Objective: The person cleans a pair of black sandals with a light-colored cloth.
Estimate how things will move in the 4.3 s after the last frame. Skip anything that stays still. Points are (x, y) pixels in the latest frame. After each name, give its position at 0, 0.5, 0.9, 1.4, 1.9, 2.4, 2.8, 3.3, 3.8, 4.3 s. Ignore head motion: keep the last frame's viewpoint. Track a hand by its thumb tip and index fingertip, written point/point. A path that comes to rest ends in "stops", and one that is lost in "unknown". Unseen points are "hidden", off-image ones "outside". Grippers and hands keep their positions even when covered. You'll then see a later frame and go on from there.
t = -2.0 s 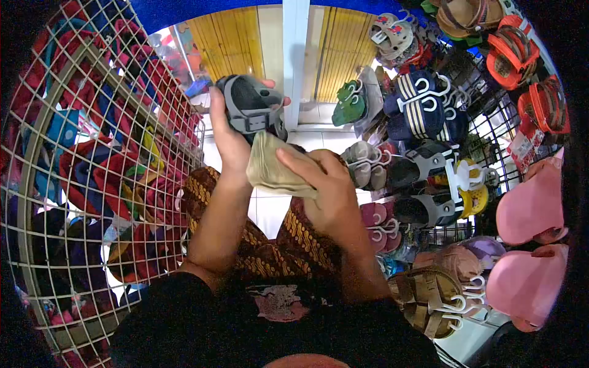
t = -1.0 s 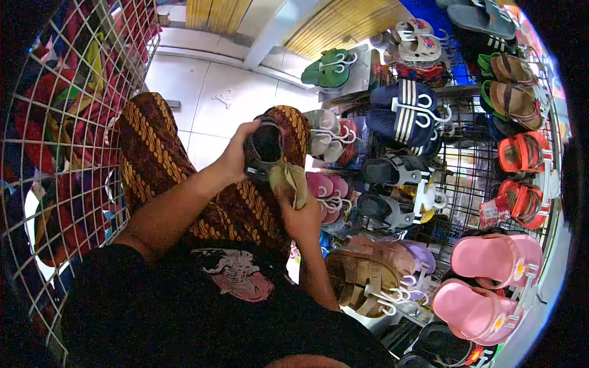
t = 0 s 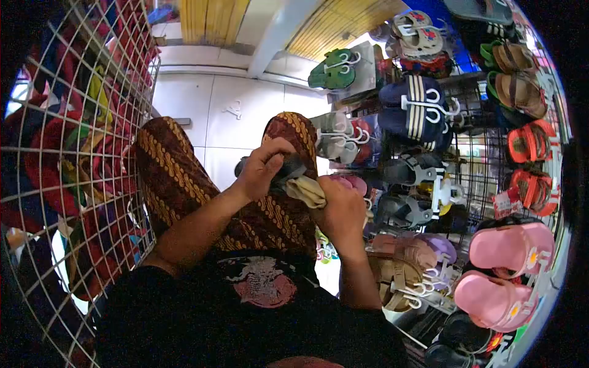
black sandal with grey straps: (287, 168) (246, 146) (229, 143) (238, 136) (242, 118) (247, 135) (257, 139) (243, 127) (247, 132) (249, 147)
black sandal with grey straps: (243, 168) (243, 168) (243, 168) (254, 184) (276, 170) (298, 172) (304, 137) (290, 129) (306, 159) (308, 170)
folded beige cloth: (306, 191) (314, 179) (274, 211) (245, 210) (304, 187) (321, 176) (313, 171) (314, 167) (323, 175) (328, 178)
left hand: (279, 158)/(292, 154) (228, 110)/(253, 124) (224, 119)/(228, 118) (222, 113)/(241, 116) (210, 107)/(241, 101) (226, 104)/(261, 110) (240, 107)/(271, 118) (221, 101)/(252, 105) (223, 102)/(259, 109) (231, 107)/(263, 129)
right hand: (319, 193)/(322, 185) (297, 191)/(304, 171) (272, 222)/(276, 191) (248, 217)/(252, 202) (305, 169)/(289, 167) (326, 151)/(310, 148) (329, 150)/(315, 138) (332, 152)/(317, 143) (334, 159)/(315, 148) (325, 157)/(313, 150)

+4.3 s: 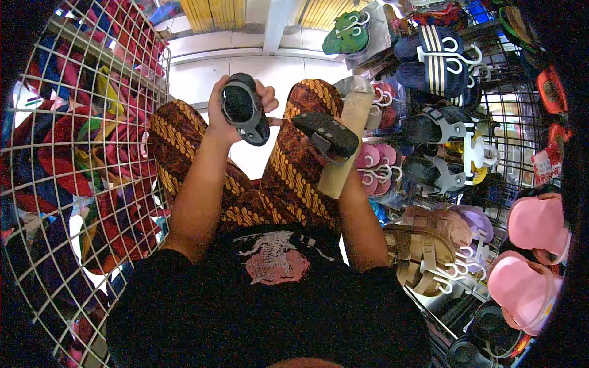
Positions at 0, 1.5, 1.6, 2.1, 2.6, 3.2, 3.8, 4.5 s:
black sandal with grey straps: (245, 109) (284, 134) (289, 140) (275, 173) stops
black sandal with grey straps: (325, 135) (328, 119) (336, 129) (301, 148) (301, 150) (299, 152) (302, 149) (317, 151)
folded beige cloth: (348, 143) (351, 149) (354, 161) (359, 176) (336, 182) (331, 177) (340, 166) (311, 190)
left hand: (223, 74)/(257, 90) (290, 100)/(306, 111) (304, 108)/(307, 116) (302, 132)/(296, 122) (311, 136)/(300, 124) (306, 136)/(300, 124) (313, 156)/(315, 121) (321, 157)/(313, 126)
right hand: (342, 120)/(329, 114) (367, 126)/(351, 125) (366, 143)/(352, 142) (352, 176)/(356, 168) (328, 191)/(347, 179) (323, 183)/(344, 179) (325, 176)/(343, 164) (333, 205)/(314, 173)

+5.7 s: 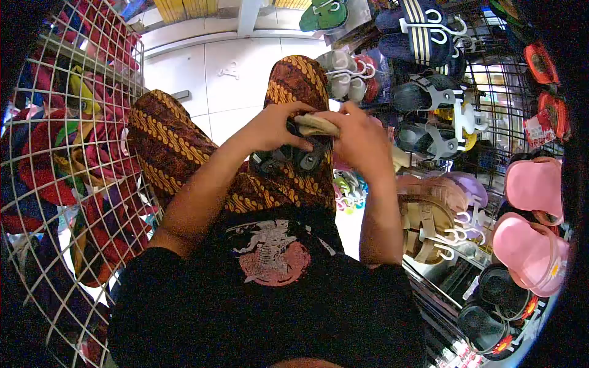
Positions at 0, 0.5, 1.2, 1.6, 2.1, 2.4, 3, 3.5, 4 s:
black sandal with grey straps: (307, 147) (309, 142) (308, 137) (293, 132) (298, 124) (305, 134) (299, 139) (287, 140) (294, 134)
folded beige cloth: (318, 125) (358, 112) (324, 112) (300, 89) (307, 81) (322, 94) (318, 103) (297, 105) (306, 105)
left hand: (307, 149)/(313, 113) (307, 148)/(314, 133) (306, 145)/(312, 135) (291, 132)/(294, 121) (300, 134)/(300, 124) (306, 141)/(308, 129) (301, 141)/(306, 131) (292, 142)/(297, 132) (298, 141)/(303, 132)
right hand: (338, 133)/(323, 121) (361, 124)/(363, 108) (316, 118)/(333, 107) (290, 100)/(309, 87) (300, 72)/(314, 77) (314, 88)/(329, 86) (317, 109)/(325, 97) (301, 111)/(308, 96) (301, 101)/(313, 95)

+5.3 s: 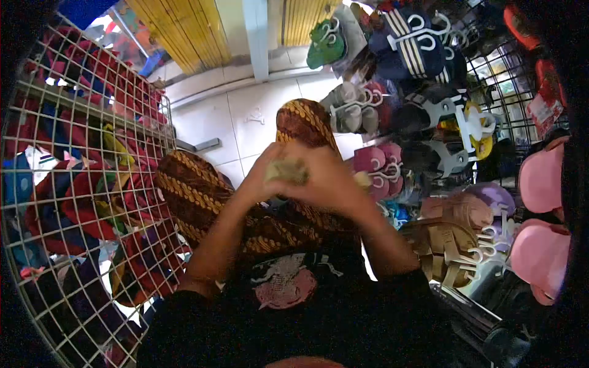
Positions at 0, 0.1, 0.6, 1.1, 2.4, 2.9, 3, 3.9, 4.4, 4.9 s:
black sandal with grey straps: (301, 176) (301, 176) (295, 177) (296, 179) (301, 184) (297, 173) (296, 178) (298, 236) (306, 249) (310, 259)
folded beige cloth: (286, 172) (320, 141) (309, 156) (307, 149) (333, 174) (347, 178) (346, 176) (330, 200) (351, 223) (346, 237)
left hand: (298, 184)/(289, 158) (303, 187)/(291, 148) (303, 187)/(292, 146) (301, 186)/(291, 152) (301, 167)/(299, 164) (298, 142)/(306, 142) (299, 149)/(304, 149) (309, 228)/(317, 214) (313, 245)/(306, 234) (318, 259)/(318, 245)
right hand: (272, 189)/(287, 164) (311, 149)/(328, 136) (308, 159)/(315, 145) (301, 151)/(315, 139) (332, 182)/(330, 163) (331, 186)/(340, 165) (328, 185)/(337, 170) (313, 217)/(320, 194) (346, 236)/(345, 209) (339, 249)/(341, 226)

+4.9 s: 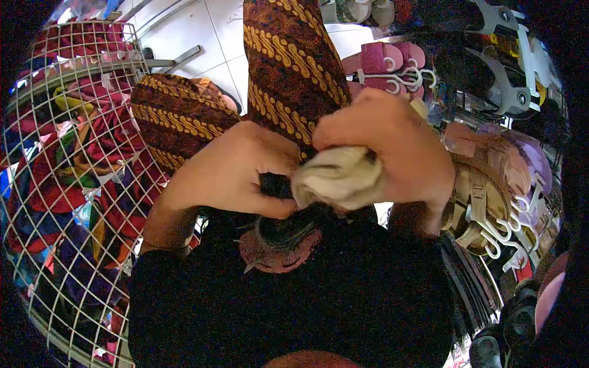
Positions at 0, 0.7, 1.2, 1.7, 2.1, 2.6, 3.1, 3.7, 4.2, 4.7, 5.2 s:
black sandal with grey straps: hidden hidden hidden (257, 125) (243, 97) (247, 103) (238, 107) (262, 81) (261, 76) (226, 55) (176, 34)
black sandal with grey straps: (281, 207) (264, 184) (254, 157) (270, 86) (231, 51) (263, 59) (253, 62) (250, 45) (251, 44) (227, 26) (145, 24)
folded beige cloth: (338, 178) (325, 164) (318, 184) (320, 78) (314, 132) (326, 54) (296, 43) (294, 33) (289, 29) (279, 15) outside
left hand: (292, 208)/(293, 186) (277, 172)/(273, 157) (260, 136)/(261, 129) (260, 60)/(275, 64) (219, 45)/(238, 39) (243, 47)/(246, 30) (243, 58)/(236, 38) (226, 52)/(224, 54) (234, 46)/(251, 51) (223, 38)/(231, 27) (143, 43)/(155, 37)
right hand: (325, 195)/(329, 158) (322, 174)/(323, 126) (317, 191)/(316, 158) (308, 92)/(316, 75) (307, 133)/(313, 115) (311, 51)/(335, 42) (279, 51)/(314, 41) (275, 33)/(299, 27) (273, 30)/(295, 22) (265, 18)/(295, 11) outside

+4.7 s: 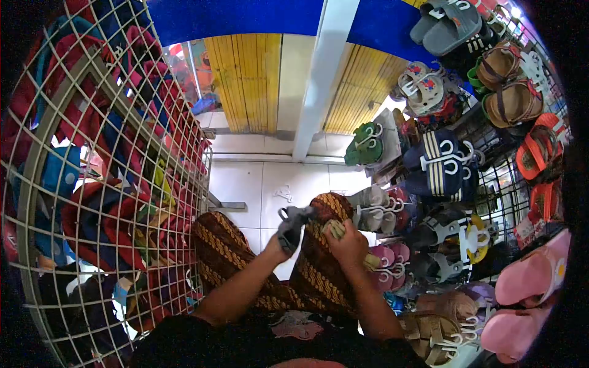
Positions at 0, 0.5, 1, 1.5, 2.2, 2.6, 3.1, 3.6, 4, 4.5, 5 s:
black sandal with grey straps: (289, 237) (274, 212) (268, 213) (258, 217) (255, 215) (251, 211) (262, 209) (255, 212) (262, 205) (262, 203) (275, 186)
black sandal with grey straps: (296, 217) (258, 188) (255, 191) (256, 192) (254, 186) (247, 182) (254, 182) (249, 183) (245, 190) (245, 186) (254, 185)
folded beige cloth: (335, 229) (323, 177) (289, 197) (280, 189) (282, 208) (283, 210) (285, 203) (289, 197) (288, 207) (282, 213) (299, 199)
left hand: (292, 226)/(297, 219) (252, 203)/(256, 201) (249, 201)/(250, 199) (254, 206)/(261, 208) (251, 204)/(261, 206) (246, 200)/(256, 202) (252, 197)/(262, 192) (246, 197)/(255, 195) (237, 198)/(242, 202) (237, 198)/(246, 197) (255, 201)/(258, 196)
right hand: (328, 229)/(343, 228) (314, 181)/(322, 177) (281, 190)/(285, 183) (278, 197)/(280, 186) (269, 202)/(270, 196) (270, 203)/(270, 201) (278, 187)/(274, 186) (282, 181)/(282, 180) (279, 189)/(277, 189) (270, 201)/(270, 200) (297, 176)/(290, 179)

